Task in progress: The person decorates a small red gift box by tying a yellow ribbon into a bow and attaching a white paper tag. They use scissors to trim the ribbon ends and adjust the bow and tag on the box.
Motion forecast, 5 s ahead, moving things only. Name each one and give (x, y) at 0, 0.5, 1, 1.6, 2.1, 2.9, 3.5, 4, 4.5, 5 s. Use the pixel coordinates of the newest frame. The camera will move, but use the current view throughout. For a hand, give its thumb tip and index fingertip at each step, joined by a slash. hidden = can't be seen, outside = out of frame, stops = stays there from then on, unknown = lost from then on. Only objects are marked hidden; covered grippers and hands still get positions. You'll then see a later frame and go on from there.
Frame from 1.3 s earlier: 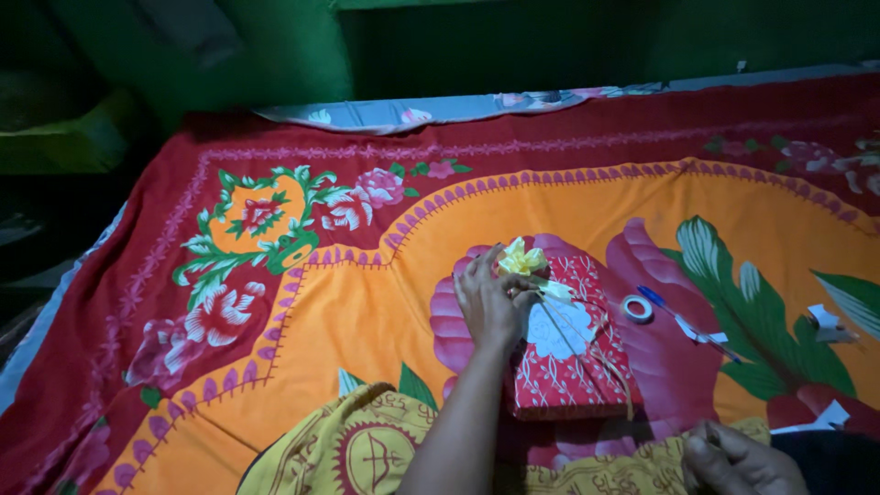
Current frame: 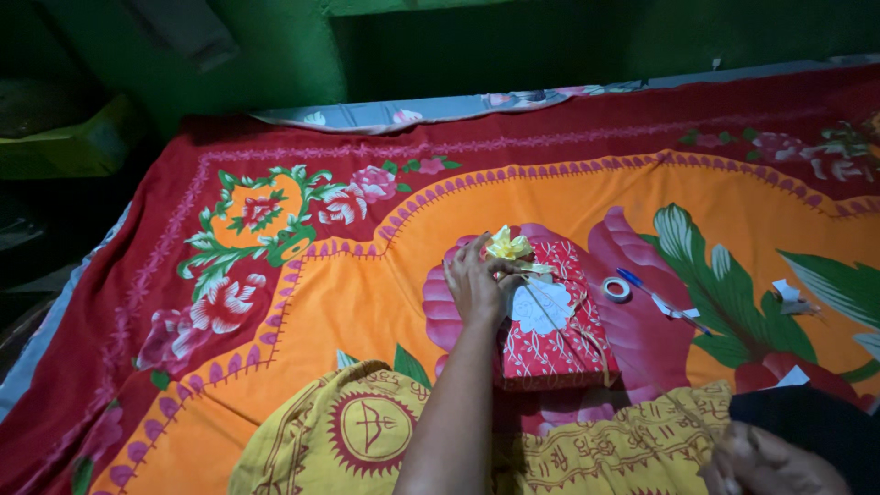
small metal scissors: hidden hidden (724, 330) (553, 276) (547, 274) (604, 253) (622, 249) (623, 254) (629, 258) (562, 302)
left hand: (522, 282)/(515, 273) (521, 280)/(513, 274) (518, 279)/(511, 271) (517, 276)/(514, 267) (518, 278)/(513, 265) (493, 274)/(485, 272) (585, 332)/(549, 312) (592, 319)/(553, 313) (570, 311)/(560, 317) (539, 332)/(534, 340)
right hand: (730, 438)/(732, 461) (771, 421)/(756, 442) (719, 332)/(707, 344) (527, 294)/(541, 267) (529, 284)/(530, 277) (581, 263)/(584, 255) (601, 260)/(615, 240) (604, 266)/(615, 244) (609, 271)/(616, 255) (539, 317)/(537, 318)

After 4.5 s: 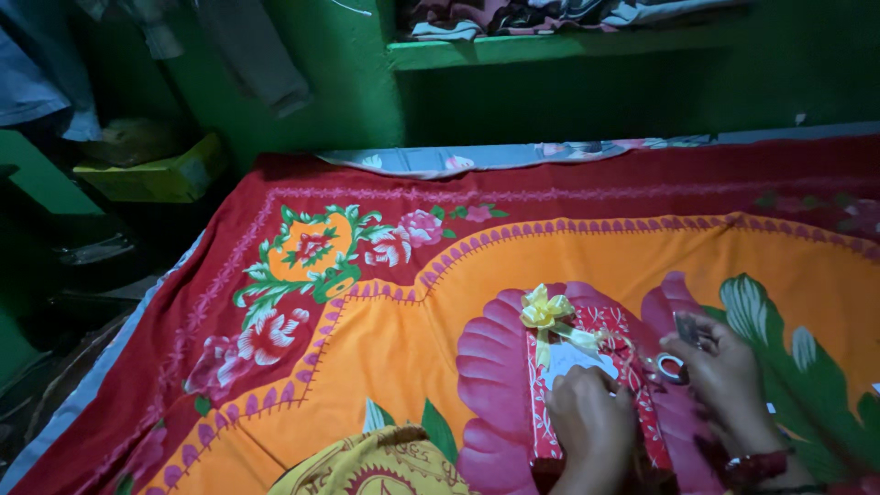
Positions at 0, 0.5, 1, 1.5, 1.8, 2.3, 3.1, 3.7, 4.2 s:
small metal scissors: (692, 331) (609, 375) (590, 383) (595, 351) (592, 346) (636, 328) (606, 350) (607, 366) (613, 368)
yellow ribbon bow: (550, 318) (550, 317) (550, 318) (547, 314) (544, 314) (546, 316) (544, 311) stops
left hand: (618, 387)/(606, 392) (580, 408)/(574, 415) (565, 358)/(562, 353) (547, 364)/(541, 356) (547, 364)/(537, 352) (540, 353)/(533, 341) (562, 358)/(550, 328) (570, 353)/(555, 302) (588, 353)/(593, 308)
right hand: (666, 344)/(676, 325) (581, 390)/(579, 389) (569, 395)/(575, 394) (569, 356)/(591, 319) (576, 344)/(590, 335) (615, 332)/(626, 335) (580, 352)/(579, 372) (591, 379)/(593, 388) (601, 389)/(599, 389)

